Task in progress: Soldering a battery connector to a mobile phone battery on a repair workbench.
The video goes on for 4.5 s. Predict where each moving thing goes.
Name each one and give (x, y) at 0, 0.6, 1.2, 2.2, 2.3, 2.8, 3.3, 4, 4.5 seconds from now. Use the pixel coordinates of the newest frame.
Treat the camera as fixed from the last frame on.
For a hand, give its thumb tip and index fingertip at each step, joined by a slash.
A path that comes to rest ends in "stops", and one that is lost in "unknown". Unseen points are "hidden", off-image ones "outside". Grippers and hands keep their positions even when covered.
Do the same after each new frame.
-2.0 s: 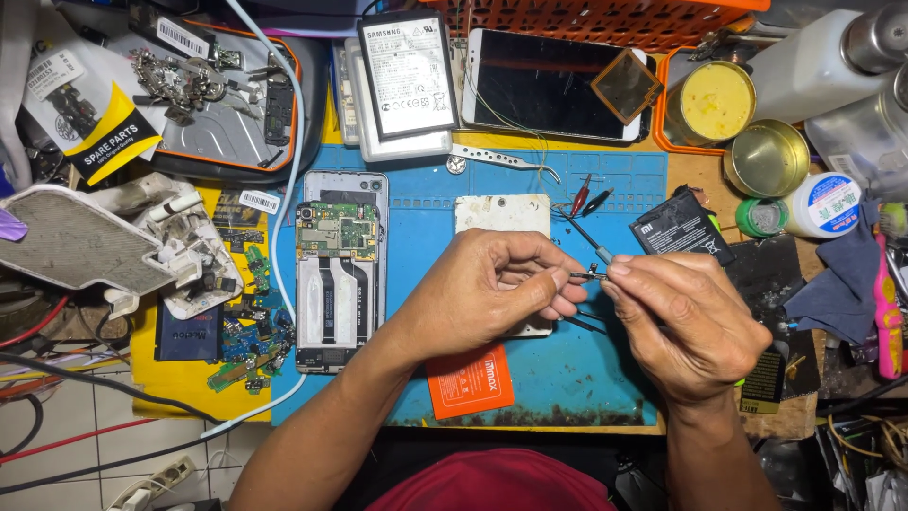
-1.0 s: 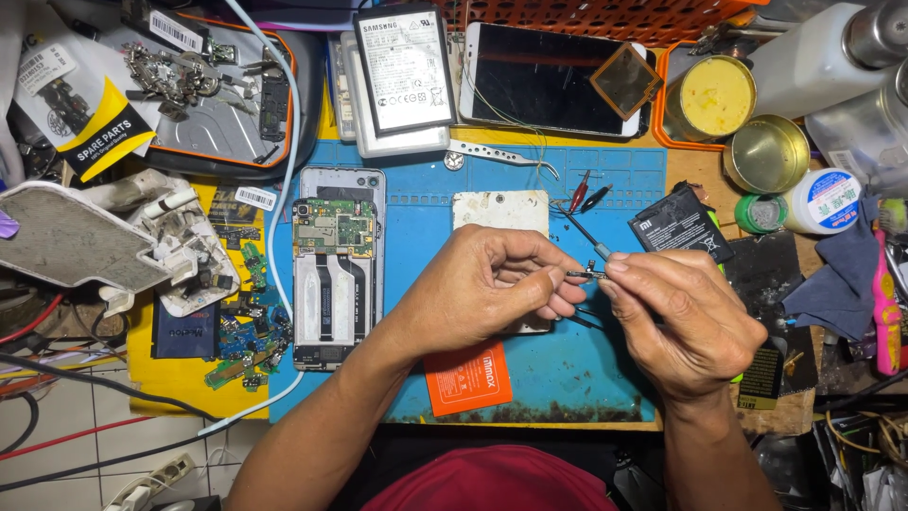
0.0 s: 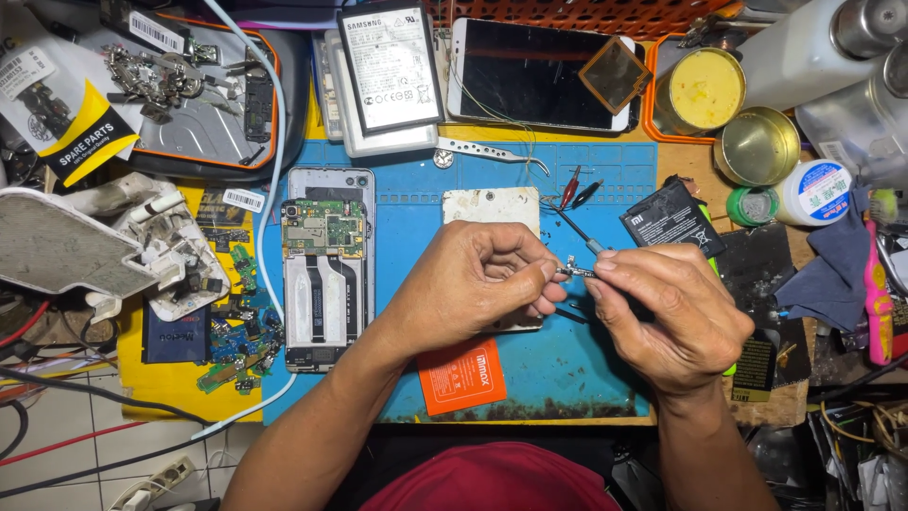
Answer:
small battery connector board: (573, 271) (576, 272) (575, 273) (579, 276) (578, 276) (579, 275) (580, 276) (577, 284) (532, 380)
left hand: (554, 267)/(557, 281) (559, 277)/(562, 282) (550, 276)/(555, 282) (563, 281)/(563, 289) (563, 280)/(562, 288) (562, 278)/(564, 286) (561, 278)/(563, 286) (546, 277)/(556, 281) (497, 412)/(481, 355)
right hand: (591, 272)/(604, 268) (595, 271)/(604, 266) (591, 273)/(605, 267) (598, 275)/(606, 268) (597, 275)/(605, 268) (597, 272)/(606, 268) (594, 276)/(606, 270) (593, 286)/(603, 288) (548, 384)/(547, 388)

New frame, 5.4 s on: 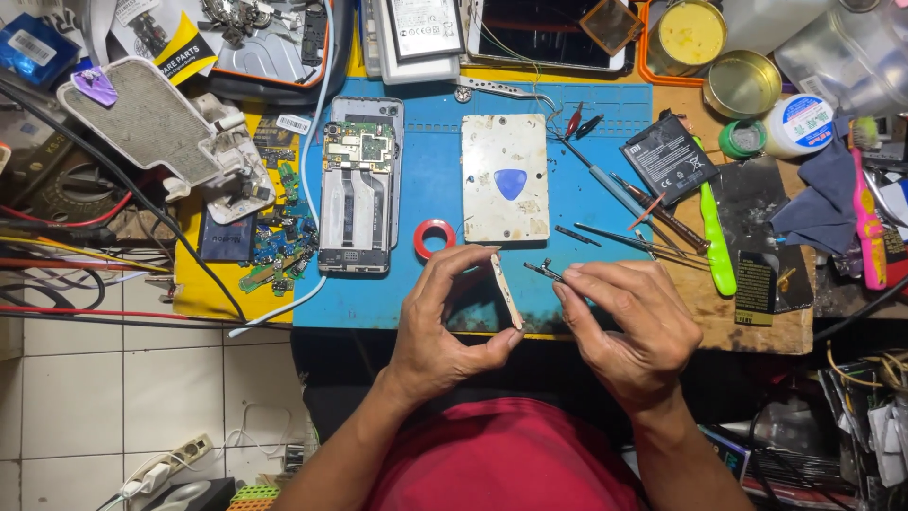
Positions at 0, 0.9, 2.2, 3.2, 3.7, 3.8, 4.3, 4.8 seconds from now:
small battery connector board: (545, 271) (536, 271) (522, 269) (516, 271) stops
left hand: (523, 336)/(490, 250) (479, 298)/(495, 234) (505, 292)/(512, 271) (493, 282)/(508, 268) stops
right hand: (560, 277)/(560, 279) (552, 275)/(554, 275) (537, 279)/(541, 266) (536, 282)/(537, 273) stops

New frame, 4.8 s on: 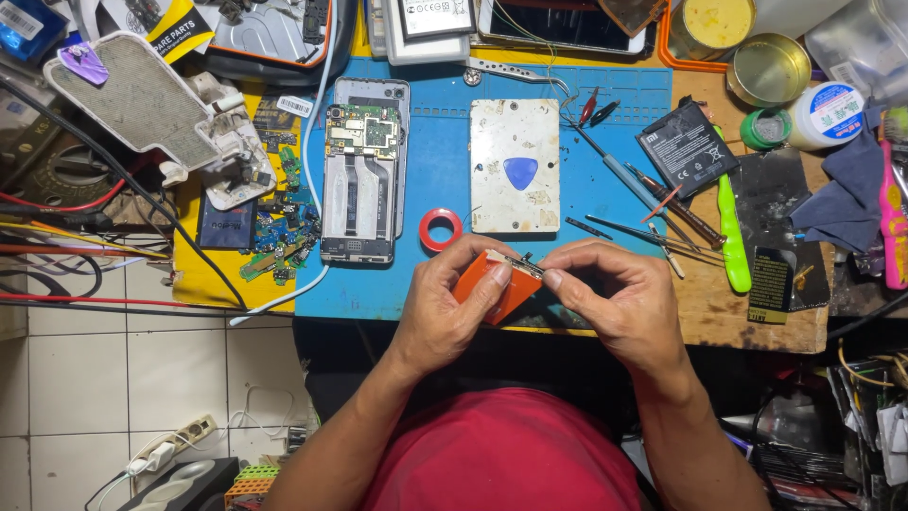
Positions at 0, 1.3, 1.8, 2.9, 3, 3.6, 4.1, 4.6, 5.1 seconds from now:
left hand: (505, 270)/(516, 260) (507, 265)/(515, 260) (508, 260)/(513, 263) (511, 256)/(513, 260) (511, 255)/(513, 259) (508, 256)/(511, 259) (491, 249)/(494, 251) (499, 259)/(502, 260) (496, 253)/(507, 261)

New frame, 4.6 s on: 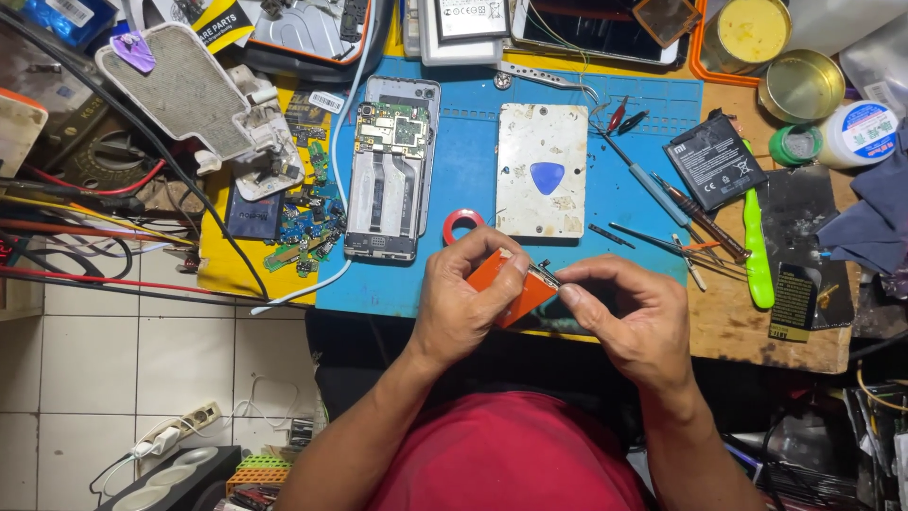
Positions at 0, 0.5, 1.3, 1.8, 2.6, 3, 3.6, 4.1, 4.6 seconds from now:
small battery connector board: (542, 270) (543, 268) (542, 270) (541, 272) (525, 357) (512, 363) (507, 295) (502, 315) (498, 320)
orange Mi phone battery: (512, 290) (514, 287) (512, 286) (511, 287) (489, 366) (476, 364) (482, 326) (487, 293) (484, 293)
left hand: (525, 261)/(527, 262) (522, 255)/(532, 263) (523, 277)/(534, 262) (522, 276)/(530, 263) (524, 324)/(525, 329) (519, 325)/(536, 314) (500, 293)/(491, 288) (483, 317)/(484, 322) (481, 325)/(480, 324)
right hand: (560, 288)/(559, 275) (563, 280)/(563, 278) (563, 278)/(562, 277) (560, 279)/(560, 277) (524, 355)/(510, 337) (514, 360)/(504, 343) (509, 285)/(511, 283) (514, 320)/(520, 308) (512, 319)/(518, 310)

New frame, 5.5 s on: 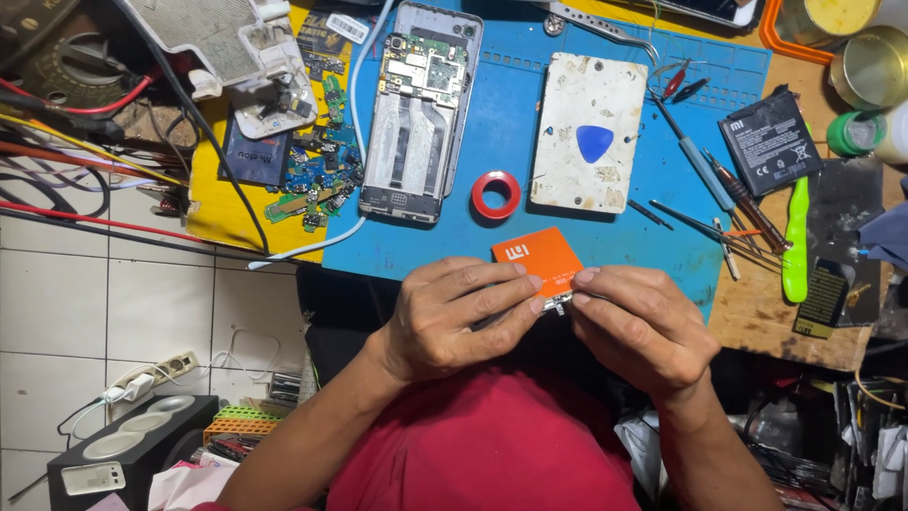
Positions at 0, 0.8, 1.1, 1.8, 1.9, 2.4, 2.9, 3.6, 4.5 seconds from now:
small battery connector board: (556, 302) (543, 313) (527, 324) (497, 317) (493, 319) (491, 332) (492, 332) (506, 339) (582, 269)
orange Mi phone battery: (538, 264) (533, 255) (529, 254) (518, 241) stops
left hand: (535, 310)/(542, 314) (531, 318)/(537, 321) (508, 332)/(515, 335) (486, 331)/(482, 320) (481, 333)/(477, 322) (476, 334)/(479, 334) (478, 337)/(481, 336) (491, 341)/(497, 338) (522, 289)/(509, 285)
right hand: (565, 296)/(574, 305) (572, 298)/(568, 292) (556, 285)/(552, 284) (538, 294)/(547, 293) (532, 287)/(543, 290) (520, 277)/(536, 292) (524, 296)/(536, 300) (544, 301)/(538, 298) (611, 277)/(607, 275)

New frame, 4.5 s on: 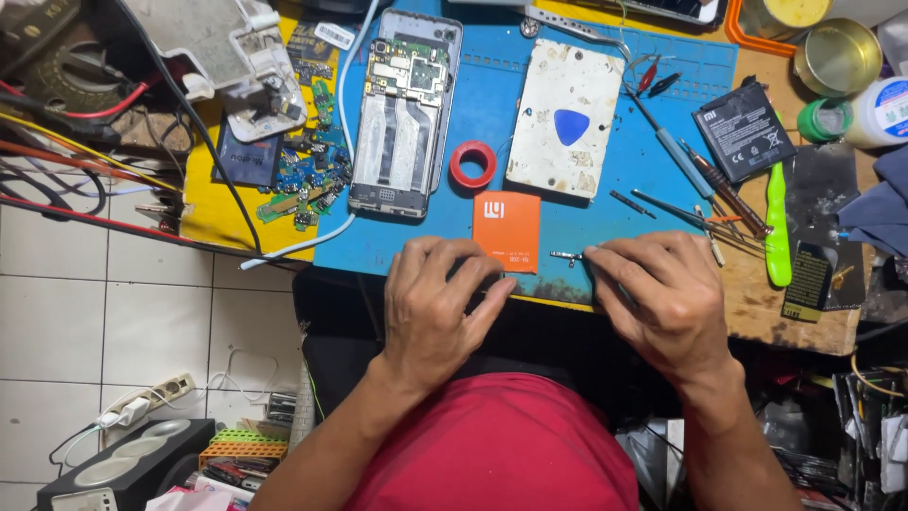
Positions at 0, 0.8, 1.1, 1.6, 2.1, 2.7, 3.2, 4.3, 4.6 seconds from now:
orange Mi phone battery: (506, 233) (506, 233) (509, 238) (522, 241) (536, 224) (536, 228) (546, 230) (542, 241) (542, 241)
black card with gold print: (807, 282) (807, 282) (807, 282) (807, 282) (812, 283) (883, 37) (843, 23) (613, 231) (612, 232)
left hand: (511, 277)/(497, 272) (510, 205)/(501, 132) (489, 296)/(510, 241) (506, 254)/(519, 232) (535, 228)/(539, 215) (528, 222)/(532, 200) (540, 219)/(546, 199) (551, 229)/(556, 215) (551, 230)/(554, 214)
right hand: (597, 262)/(592, 260) (653, 263)/(659, 246) (860, 189)/(858, 164) outside (790, 294)/(836, 258) (900, 36)/(893, 9) (846, 21)/outside (608, 226)/(609, 215) (611, 228)/(608, 219)

